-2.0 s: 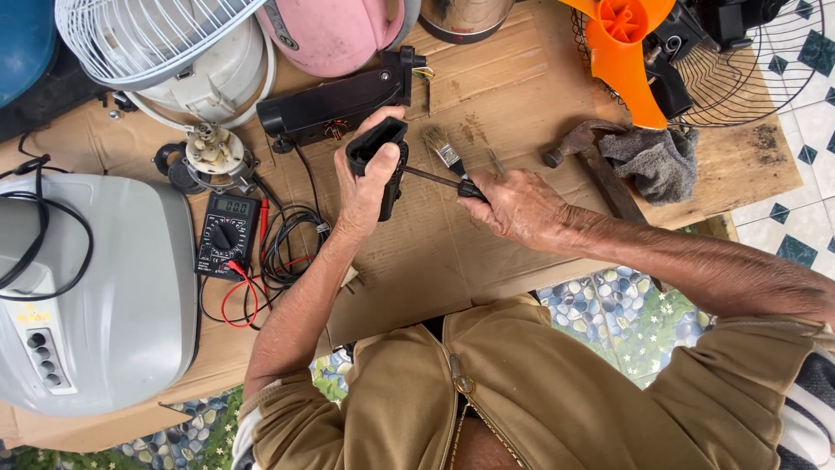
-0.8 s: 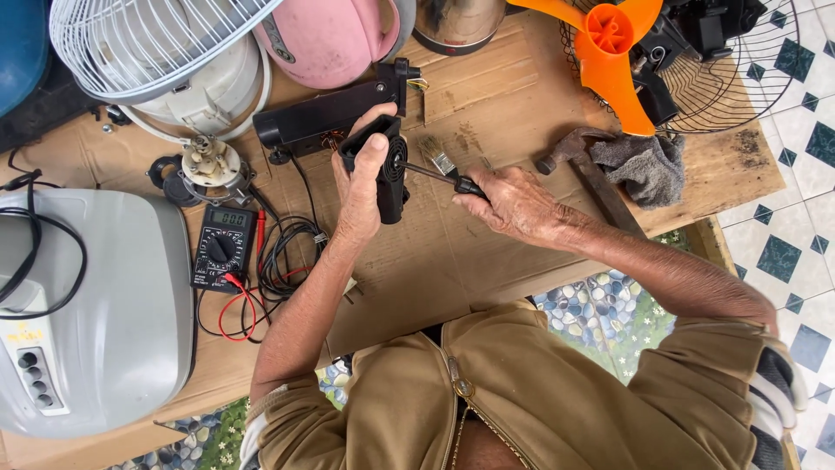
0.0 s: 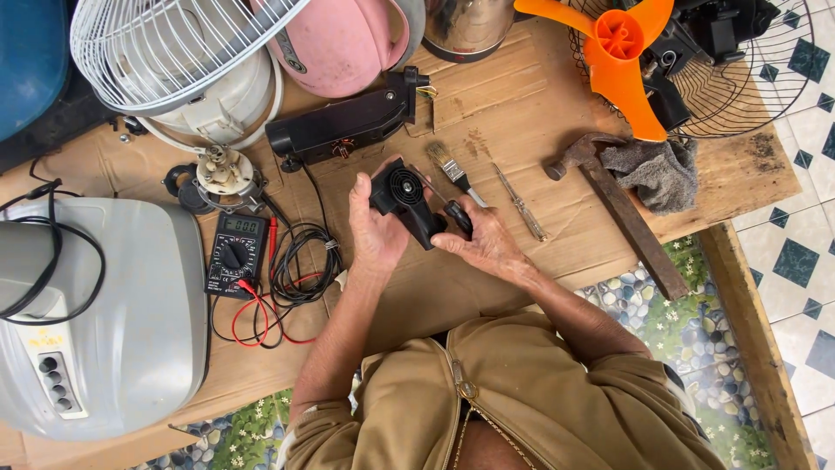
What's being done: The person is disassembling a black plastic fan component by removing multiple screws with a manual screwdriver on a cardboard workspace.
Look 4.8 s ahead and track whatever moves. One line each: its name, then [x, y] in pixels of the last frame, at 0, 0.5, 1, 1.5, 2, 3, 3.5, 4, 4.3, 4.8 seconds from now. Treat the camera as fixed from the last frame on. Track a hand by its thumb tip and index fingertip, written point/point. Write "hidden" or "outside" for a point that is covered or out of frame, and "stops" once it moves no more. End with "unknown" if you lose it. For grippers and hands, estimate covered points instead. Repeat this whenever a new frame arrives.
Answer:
black plastic fan neck joint: [406, 201] [418, 203] [414, 195] [405, 190] [404, 189] [404, 185] [404, 187] [403, 186] [400, 185] [390, 181]
black-handled screwdriver: [451, 209] [456, 216] [461, 202] [474, 191] [470, 193] [470, 195] [469, 195] [466, 193] stops
left hand: [358, 172]/[394, 157] [417, 195]/[415, 157] [435, 219]/[428, 188] [416, 200]/[427, 171] [415, 203]/[422, 164] [423, 199]/[423, 182] [420, 207]/[416, 189] [419, 205]/[414, 190] [417, 203]/[411, 190] [412, 197]/[400, 178]
right hand: [433, 240]/[445, 214] [437, 246]/[443, 227] [437, 233]/[446, 211] [462, 220]/[451, 196] [452, 222]/[448, 203] [452, 221]/[447, 200] [450, 216]/[446, 199] [448, 214]/[444, 198] [447, 215]/[444, 194] [449, 215]/[444, 190]

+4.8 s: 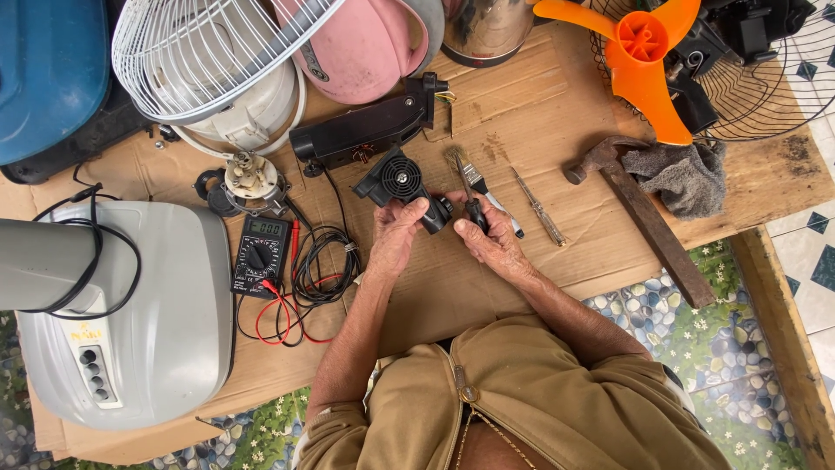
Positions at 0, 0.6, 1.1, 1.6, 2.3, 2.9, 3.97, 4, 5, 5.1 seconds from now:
black plastic fan neck joint: [402, 187] [396, 187] [404, 188] [405, 188] [402, 187] [399, 183] [421, 201] [421, 201] [382, 178] [379, 177]
black-handled screwdriver: [471, 201] [470, 199] [466, 205] [463, 206] [456, 211] [452, 211] [467, 207] [467, 207] [462, 204] [460, 205]
left hand: [424, 203]/[413, 184] [434, 196]/[417, 175] [440, 198]/[418, 181] [435, 200]/[399, 162] [432, 200]/[398, 159] [434, 200]/[409, 175] [427, 191]/[408, 162] [428, 192]/[408, 163] [387, 186]/[396, 163] [379, 183]/[392, 164]

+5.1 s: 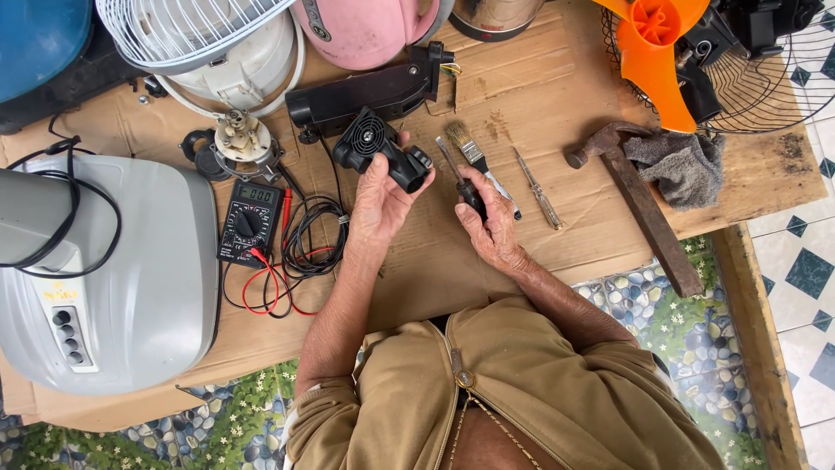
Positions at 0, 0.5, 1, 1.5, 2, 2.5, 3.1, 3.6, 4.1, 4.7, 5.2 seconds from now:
black-handled screwdriver: [463, 183] [451, 195] [445, 198] [468, 185] [452, 166] [447, 159] [448, 154] [453, 155] [456, 150] [457, 155] [449, 155]
left hand: [379, 156]/[393, 137] [364, 152]/[384, 141] [363, 152]/[378, 140] [394, 160]/[389, 145] [418, 166]/[406, 157] [410, 177]/[395, 161] [416, 182]/[393, 155] [416, 178]/[403, 157] [425, 177]/[407, 163] [418, 178]/[402, 203] [411, 174]/[394, 166]
right hand: [460, 202]/[460, 168] [451, 212]/[456, 184] [447, 213]/[450, 186] [468, 202]/[471, 174] [478, 173]/[457, 152] [476, 170]/[449, 147] [470, 164]/[458, 145] [476, 164]/[466, 146] [477, 158]/[466, 145] [475, 163]/[471, 154] [457, 161]/[470, 153]

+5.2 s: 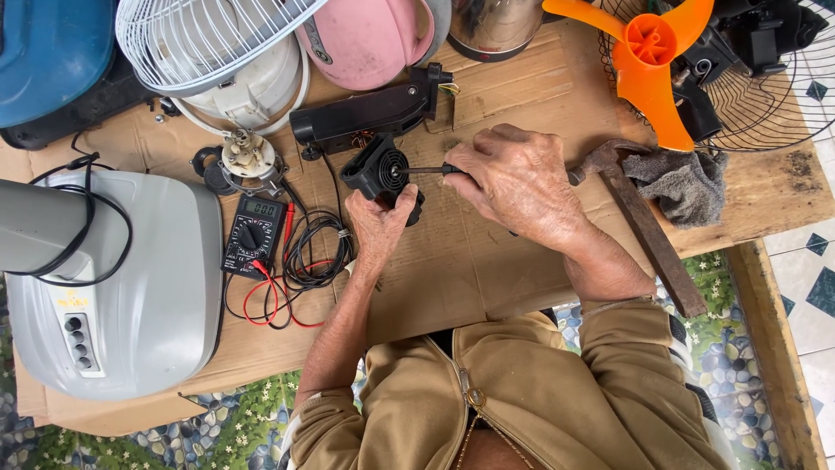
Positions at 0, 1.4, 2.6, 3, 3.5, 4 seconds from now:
black plastic fan neck joint: [382, 175] [385, 176] [324, 120] [380, 157] [409, 174] [408, 177]
black-handled screwdriver: [445, 170] [444, 171] [430, 153] [460, 186] [474, 199] [470, 203]
left hand: [410, 188]/[394, 180] [414, 189]/[396, 180] [362, 143]/[327, 108] [403, 176]/[377, 144] [431, 194]/[406, 165] [429, 197]/[405, 179]
right hand: [453, 176]/[465, 168] [441, 177]/[464, 174] [443, 168]/[444, 167] [471, 195]/[467, 204] [485, 213]/[481, 218] [479, 216]/[473, 216]

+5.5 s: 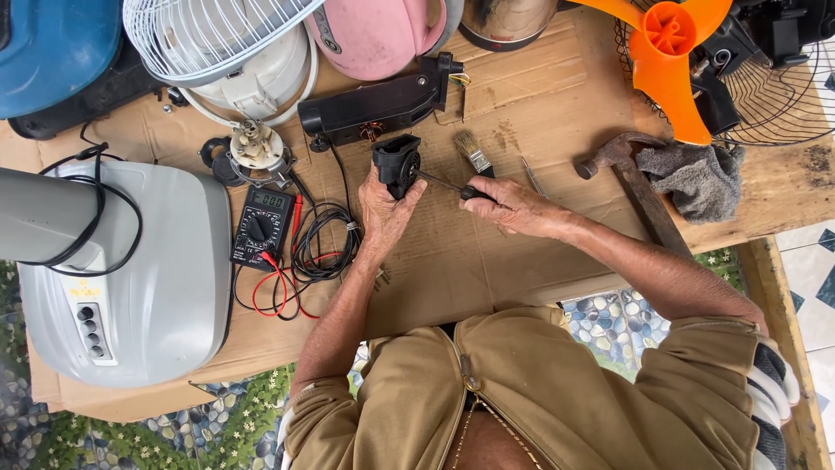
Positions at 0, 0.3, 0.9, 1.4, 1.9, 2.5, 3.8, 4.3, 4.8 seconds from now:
left hand: [424, 186]/[404, 158] [423, 187]/[403, 159] [419, 189]/[400, 160] [422, 193]/[404, 165] [418, 187]/[398, 160] [423, 187]/[414, 178] [424, 197]/[413, 173] [432, 199]/[418, 179] [430, 196]/[420, 194]
right hand: [468, 203]/[469, 204] [471, 207]/[475, 199] [480, 194]/[481, 182] [478, 192]/[471, 188] [473, 202]/[468, 183] [481, 189]/[474, 173] [478, 191]/[470, 164] [485, 188]/[472, 163] [490, 192]/[477, 167]

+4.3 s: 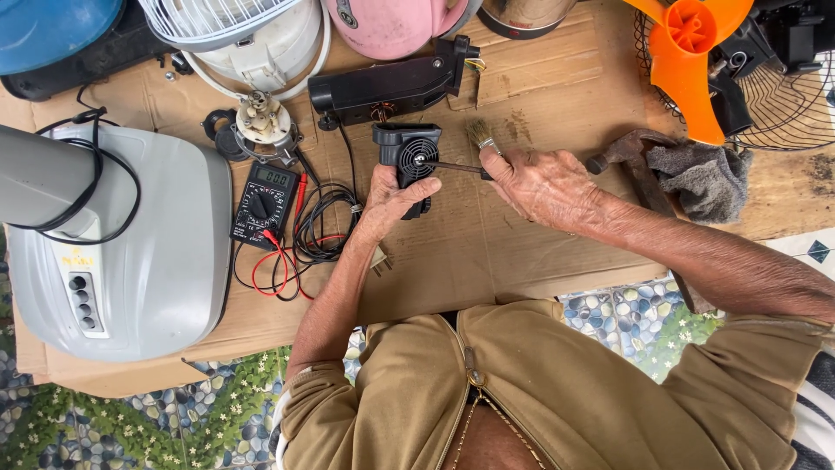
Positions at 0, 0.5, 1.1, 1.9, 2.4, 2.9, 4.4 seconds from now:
black plastic fan neck joint: [410, 159] [412, 159] [409, 152] [418, 153] [436, 165] [427, 157] [430, 157]
black-handled screwdriver: [480, 171] [483, 170] [478, 171] [488, 171] [505, 170] [493, 188] [501, 188]
left hand: [442, 184]/[428, 163] [440, 181]/[429, 178] [444, 179]/[432, 171] [448, 186]/[440, 176] [455, 199]/[446, 185] [451, 189]/[441, 169] [447, 184]/[440, 166]
right hand: [499, 174]/[488, 148] [503, 180]/[491, 153] [496, 186]/[503, 174] [501, 179]/[509, 169] [542, 168]/[529, 153] [505, 205]/[510, 191] [513, 202]/[520, 193]

